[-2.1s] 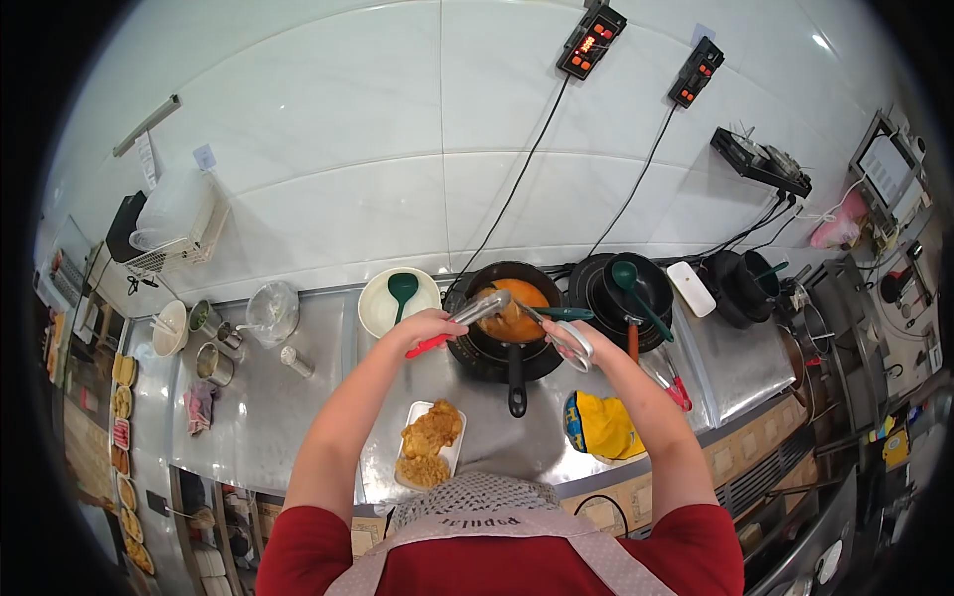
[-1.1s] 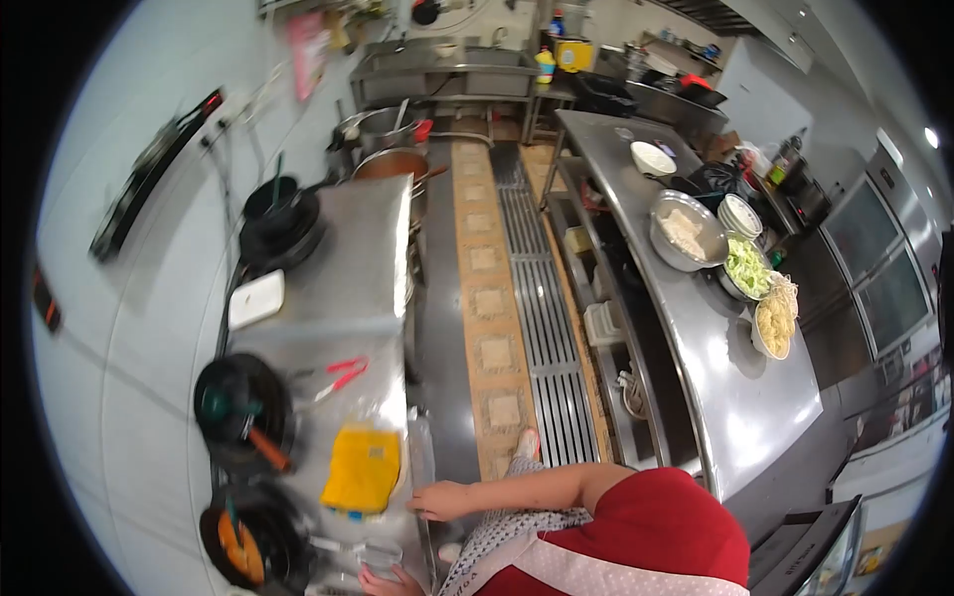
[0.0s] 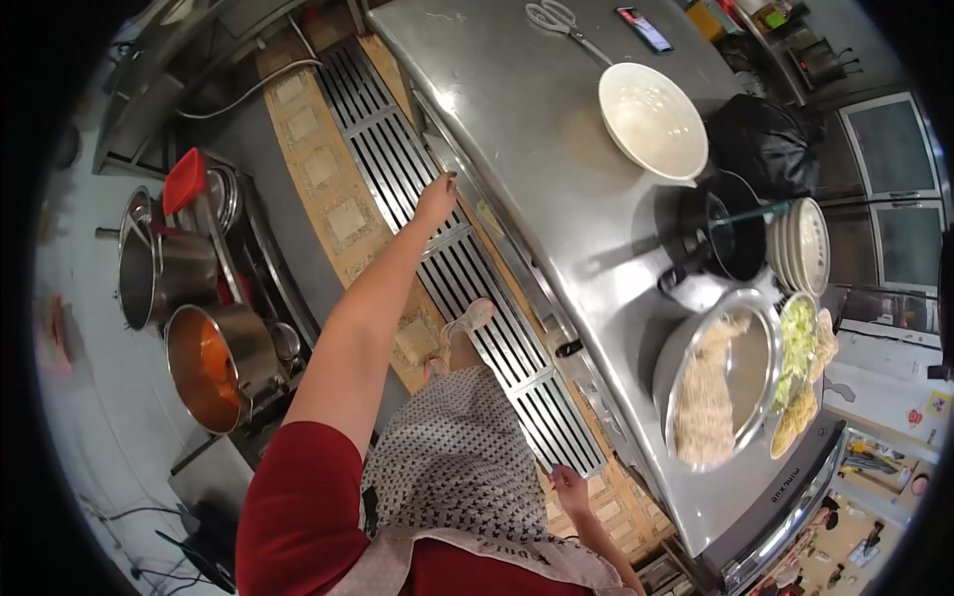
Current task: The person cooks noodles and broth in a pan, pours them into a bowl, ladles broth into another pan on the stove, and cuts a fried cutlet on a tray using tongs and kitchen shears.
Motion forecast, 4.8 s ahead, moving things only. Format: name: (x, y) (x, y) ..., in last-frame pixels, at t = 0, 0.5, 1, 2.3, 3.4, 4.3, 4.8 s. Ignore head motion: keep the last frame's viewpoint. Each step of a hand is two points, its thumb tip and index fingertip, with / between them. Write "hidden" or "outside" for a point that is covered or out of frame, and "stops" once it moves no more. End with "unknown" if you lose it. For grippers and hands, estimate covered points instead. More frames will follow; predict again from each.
steel pot of dark sauce: hidden hidden (544, 252) outside outside hidden hidden
left hand: (453, 186)/(452, 182) (473, 151)/(470, 150) (512, 240)/(512, 245) outside outside outside unknown
right hand: (555, 473)/(553, 467) (559, 468)/(552, 466) (565, 483)/(556, 477) outside unknown

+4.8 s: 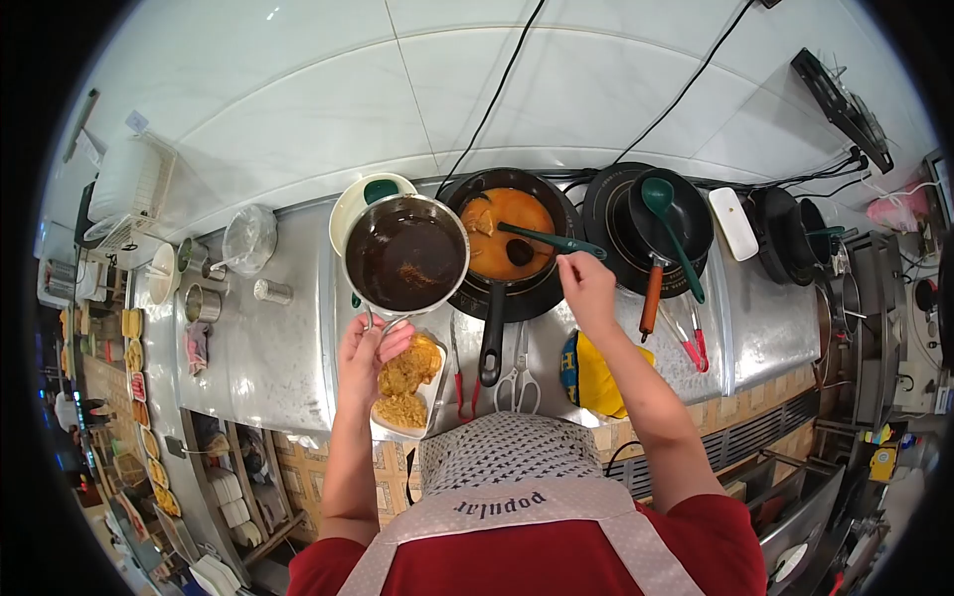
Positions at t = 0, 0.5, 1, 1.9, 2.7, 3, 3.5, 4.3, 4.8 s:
steel pot of dark sauce: (405, 255) (399, 276) (405, 282) (450, 306) (733, 457) (775, 469) (769, 476) hidden hidden
metal spoon: (540, 253) (534, 267) (548, 290) (590, 267) (735, 465) (772, 482) (767, 486) hidden hidden
left hand: (376, 326)/(382, 324) (369, 355)/(377, 352) (377, 366)/(382, 360) (406, 388)/(414, 385) (706, 494)/(700, 485) (768, 472)/(765, 469) (768, 467)/(764, 468) (739, 468)/(736, 467) (727, 428)/(721, 419)
right hand: (564, 258)/(570, 266) (557, 276)/(564, 277) (568, 328)/(573, 330) (648, 295)/(646, 311) (719, 504)/(717, 501) (699, 533)/(694, 531) (693, 519)/(682, 516) (740, 508)/(732, 513) (735, 493)/(731, 493)

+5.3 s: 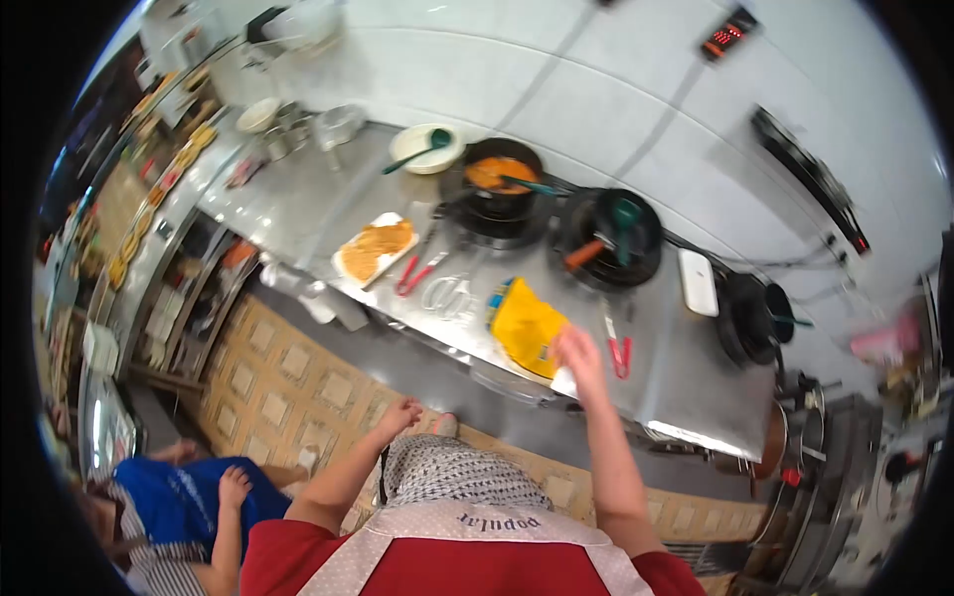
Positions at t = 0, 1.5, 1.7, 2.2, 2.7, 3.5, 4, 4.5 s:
left hand: (419, 408)/(418, 401) (412, 295)/(421, 291) (402, 291)/(411, 285) (440, 283)/(446, 278) (456, 283)/(462, 280) (381, 265)/(388, 266) (368, 227)/(368, 223) (406, 253)/(406, 233)
right hand: (564, 341)/(562, 331) (471, 308)/(479, 304) (465, 312)/(476, 314) (572, 321)/(590, 305) (548, 323)/(563, 301) (492, 311)/(506, 303) (428, 285)/(424, 280) (416, 278)/(417, 268)

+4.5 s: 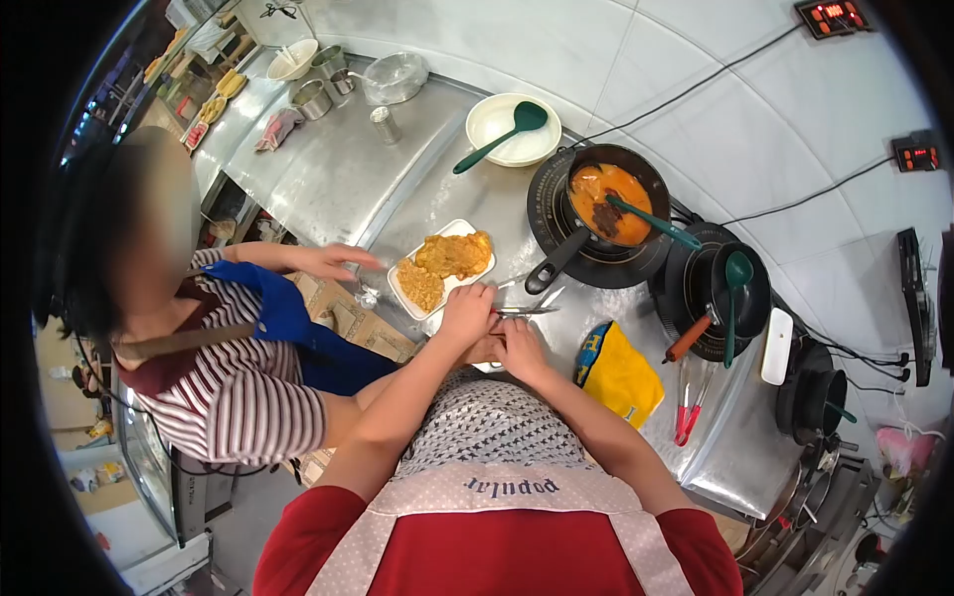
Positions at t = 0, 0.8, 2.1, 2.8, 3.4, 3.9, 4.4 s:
red-handled metal tongs: (510, 299) (356, 292) (360, 266) (358, 282) (348, 283) (344, 285) (335, 274)
gray-handled kitchen shears: (514, 328) (530, 339) (398, 260) (398, 268) (387, 264) (395, 270) (388, 266)
small round fried cutlet: (419, 283) (419, 283) (426, 264) (421, 278) (417, 275) stops
left hand: (492, 314)/(493, 289) (361, 318)/(351, 310) (377, 313)/(386, 311) (367, 318)/(373, 319) (364, 313)/(365, 320) (360, 309)/(361, 317) (356, 299)/(356, 306)
right hand: (500, 342)/(502, 328) (541, 379)/(560, 344) (465, 298)/(456, 315) (444, 303)/(453, 323) (441, 303)/(448, 325) (453, 298)/(457, 322) (439, 315)/(455, 321)

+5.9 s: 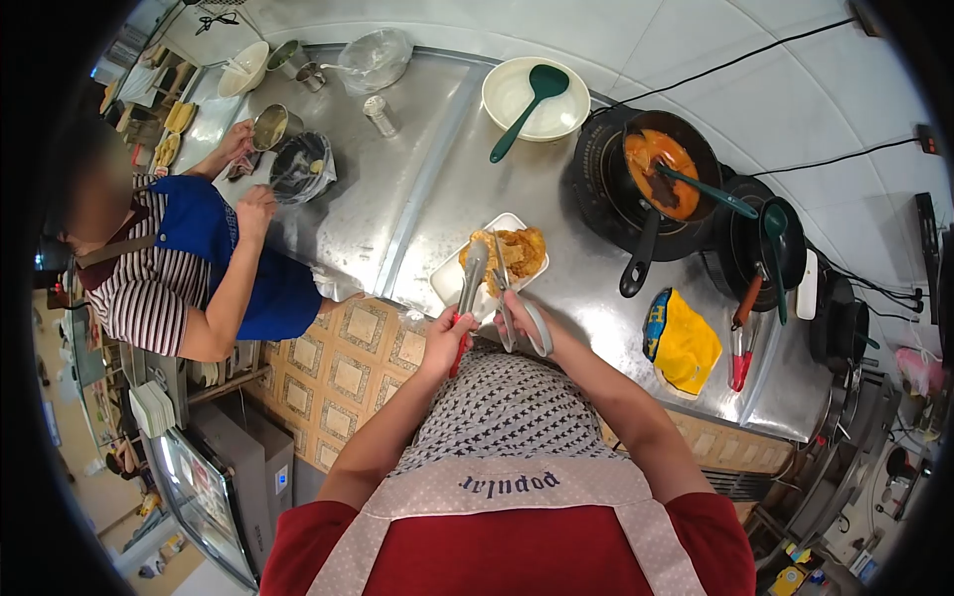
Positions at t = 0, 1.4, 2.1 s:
red-handled metal tongs: (468, 295) (434, 314) (431, 301)
gray-handled kitchen shears: (511, 299) (528, 308) (526, 315)
left hand: (470, 314)/(473, 310) (429, 324)/(434, 326) (427, 329)/(417, 318)
right hand: (506, 293)/(496, 302) (515, 315)/(522, 324) (512, 334)/(526, 314)

